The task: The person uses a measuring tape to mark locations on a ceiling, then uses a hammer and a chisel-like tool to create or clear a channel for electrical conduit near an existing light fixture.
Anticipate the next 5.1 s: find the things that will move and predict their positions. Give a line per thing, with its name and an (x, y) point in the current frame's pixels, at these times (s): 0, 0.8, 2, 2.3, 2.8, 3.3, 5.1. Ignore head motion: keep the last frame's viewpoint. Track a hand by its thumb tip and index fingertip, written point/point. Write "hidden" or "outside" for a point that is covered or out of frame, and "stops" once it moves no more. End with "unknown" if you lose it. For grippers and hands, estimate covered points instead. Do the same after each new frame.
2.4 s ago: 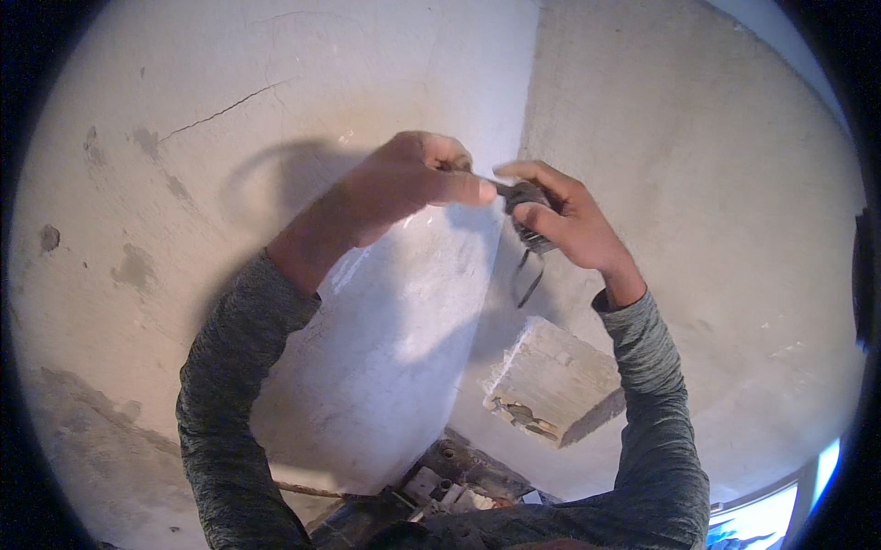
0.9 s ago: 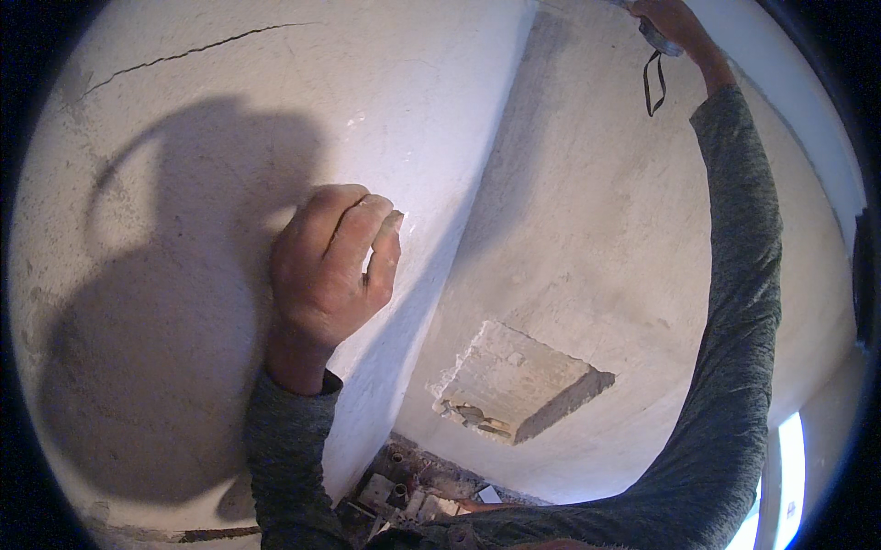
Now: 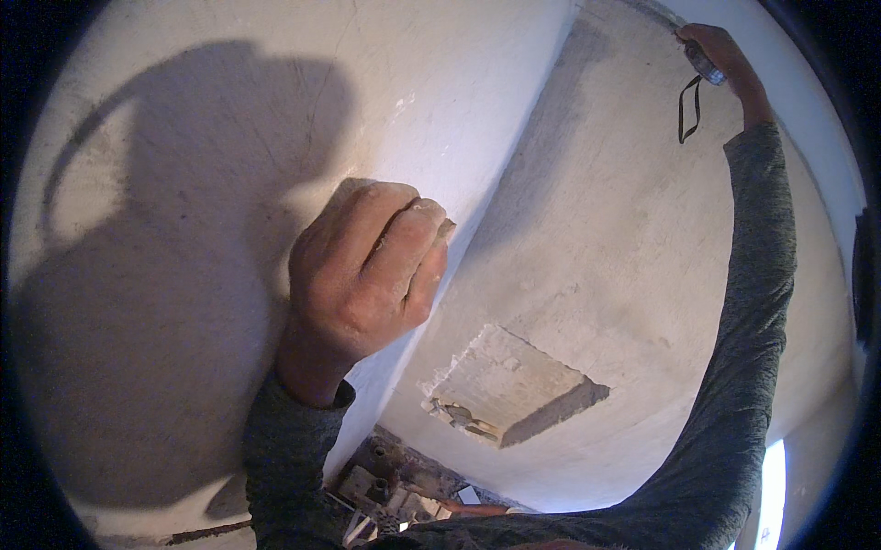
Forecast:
dark tape measure with wrist strap: (703, 62) (705, 68) (439, 211) hidden hidden hidden hidden
left hand: (429, 230)/(436, 217) (431, 238)/(436, 223) (488, 226)/(461, 171) unknown
right hand: (682, 33)/(679, 33) (684, 34)/(686, 45) (489, 130)/(464, 123) (608, 48)/(617, 37) (588, 21)/(593, 7) (584, 13)/(585, 6) (582, 8)/(580, 3)

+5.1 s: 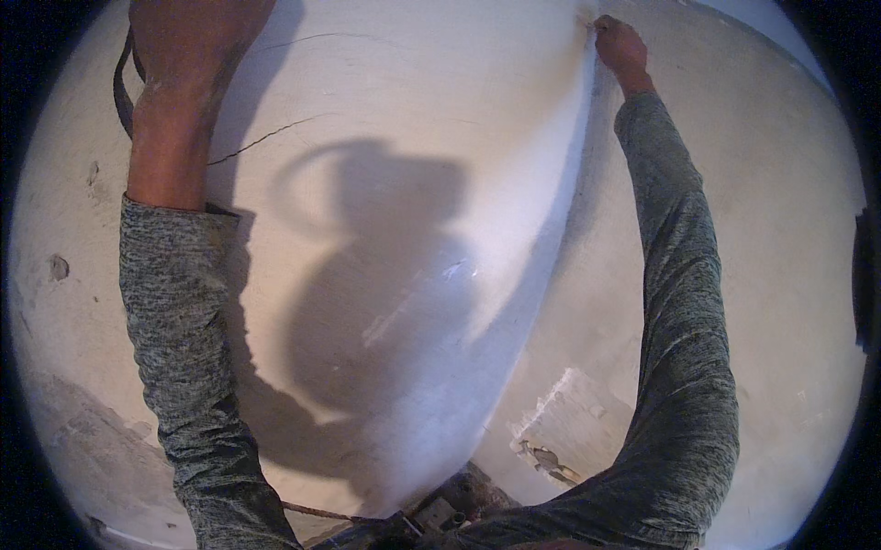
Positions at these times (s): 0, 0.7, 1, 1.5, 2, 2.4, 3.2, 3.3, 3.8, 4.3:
dark tape measure with wrist strap: hidden (532, 133) (576, 230) (704, 240) (763, 78) (749, 54) (748, 50) (747, 52) (753, 200) (456, 442)
right hand: (598, 24)/(597, 19) (504, 163)/(513, 83) (550, 228)/(551, 164) (687, 206)/(686, 215) (728, 48)/(731, 41) (723, 28)/(716, 21) (716, 28)/(726, 26) (711, 29)/(721, 25) (761, 159)/(735, 147) (449, 401)/(438, 396)

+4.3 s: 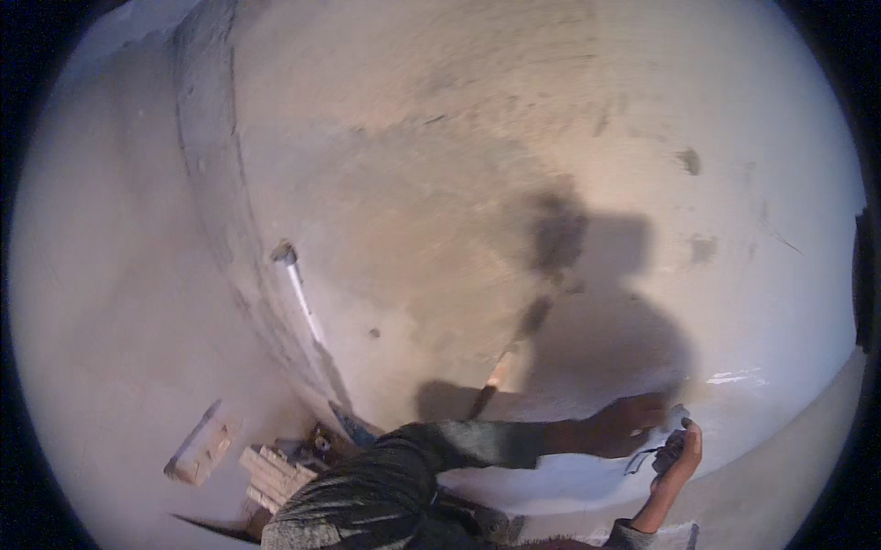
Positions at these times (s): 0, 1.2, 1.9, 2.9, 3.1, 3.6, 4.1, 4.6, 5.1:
dark tape measure with wrist strap: (669, 452) (571, 425) (530, 464) (351, 478) (353, 480) (341, 467) (328, 421) (317, 407) (327, 426)
left hand: (642, 429)/(654, 423) outside (349, 544)/(355, 541) (340, 478)/(343, 485) (299, 463)/(306, 465) (222, 449)/(223, 448) (137, 370)/(137, 367) (132, 330)/(125, 324) (183, 331)/(181, 324)
right hand: (694, 422)/(684, 417) (585, 396)/(580, 394) (544, 438)/(537, 439) (336, 486)/(342, 476) (340, 482)/(344, 475) (334, 465)/(340, 467) (314, 416)/(324, 416) (307, 396)/(314, 399) (321, 414)/(327, 416)

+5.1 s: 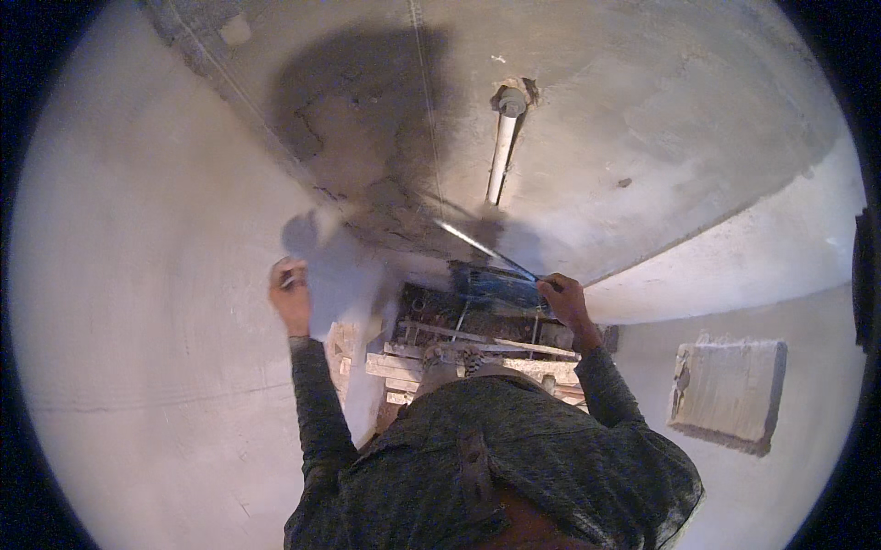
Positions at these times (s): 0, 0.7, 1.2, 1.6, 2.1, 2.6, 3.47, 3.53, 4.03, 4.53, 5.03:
dark tape measure with wrist strap: (549, 296) (584, 346) (577, 334) (573, 329) (569, 337) (558, 348) (527, 376) (529, 373) (545, 356) (555, 345) (567, 342)
left hand: (302, 268)/(294, 260) (511, 118)/(506, 112) (516, 110)/(504, 112) (514, 112)/(503, 115) (510, 113)/(502, 114) (509, 114)/(499, 116) (510, 112)/(500, 112) (509, 112)/(499, 112) (508, 111)/(498, 111) (507, 109)/(501, 105) (506, 110)/(501, 116)
right hand: (540, 284)/(541, 285) (588, 331)/(582, 334) (588, 313)/(583, 315) (583, 307)/(578, 307) (579, 317)/(574, 317) (569, 330)/(563, 331) (540, 356)/(533, 359) (541, 354)/(534, 357) (554, 334)/(549, 343) (560, 322)/(557, 328) (572, 319)/(566, 323)

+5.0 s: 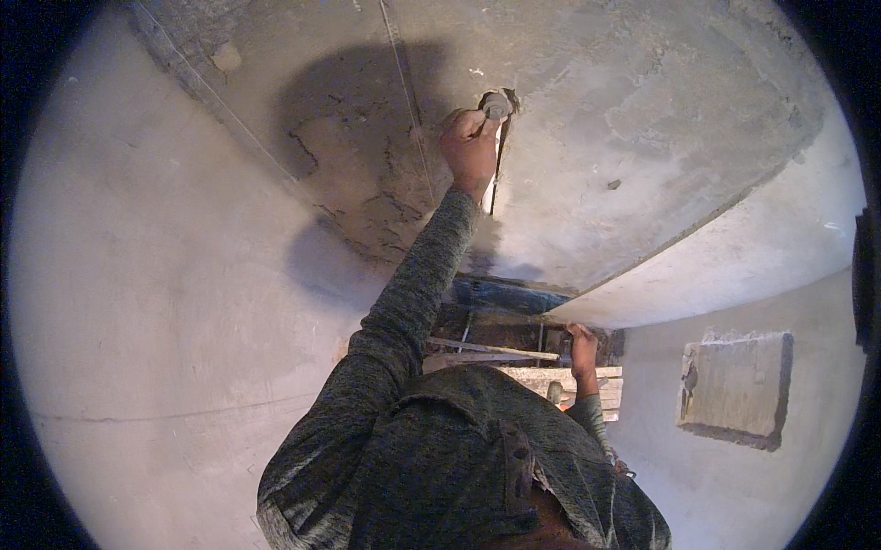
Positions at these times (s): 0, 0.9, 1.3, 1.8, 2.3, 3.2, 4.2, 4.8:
dark tape measure with wrist strap: (567, 348) (562, 342) (560, 341) (541, 364) (543, 427) hidden (505, 429) (498, 440)
left hand: (491, 121)/(486, 126) (488, 117)/(484, 120) (492, 116)/(484, 119) (480, 126)/(465, 129) (491, 118)/(466, 122) (477, 188)/(480, 182) (416, 383)/(410, 384) (418, 380)/(415, 382)
right hand: (570, 324)/(565, 329) (568, 321)/(560, 323) (564, 322)/(557, 324) (549, 345)/(543, 353) (559, 420)/(550, 419) (474, 447)/(473, 444) (516, 416)/(507, 420) (502, 423)/(498, 426)

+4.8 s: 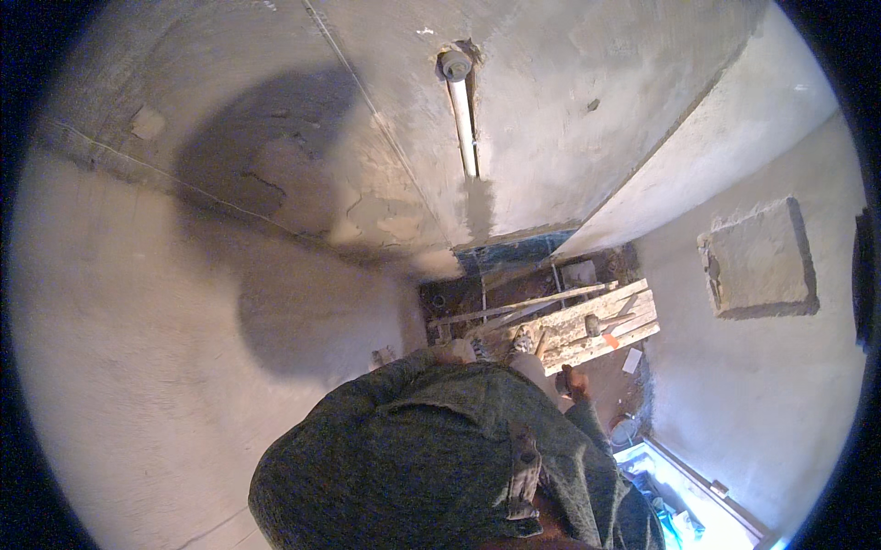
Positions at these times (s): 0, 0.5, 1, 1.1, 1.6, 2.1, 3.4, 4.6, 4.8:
dark tape measure with wrist strap: (563, 384) (570, 373) (564, 358) (563, 352) (553, 327) (553, 333) (543, 277) (555, 282) (583, 300)
left hand: (468, 359)/(464, 362) (476, 297)/(478, 296) (453, 233)/(451, 227) (459, 236)/(458, 230) (473, 196)/(472, 190) (465, 81)/(457, 65) (462, 96)/(457, 76) (426, 210)/(430, 210) (377, 185)/(379, 186)
right hand: (560, 366)/(557, 370) (564, 352)/(564, 362) (562, 347)/(558, 345) (558, 341)/(558, 336) (550, 310)/(551, 315) (551, 313)/(552, 318) (546, 251)/(541, 259) (540, 278)/(547, 280) (571, 280)/(574, 286)

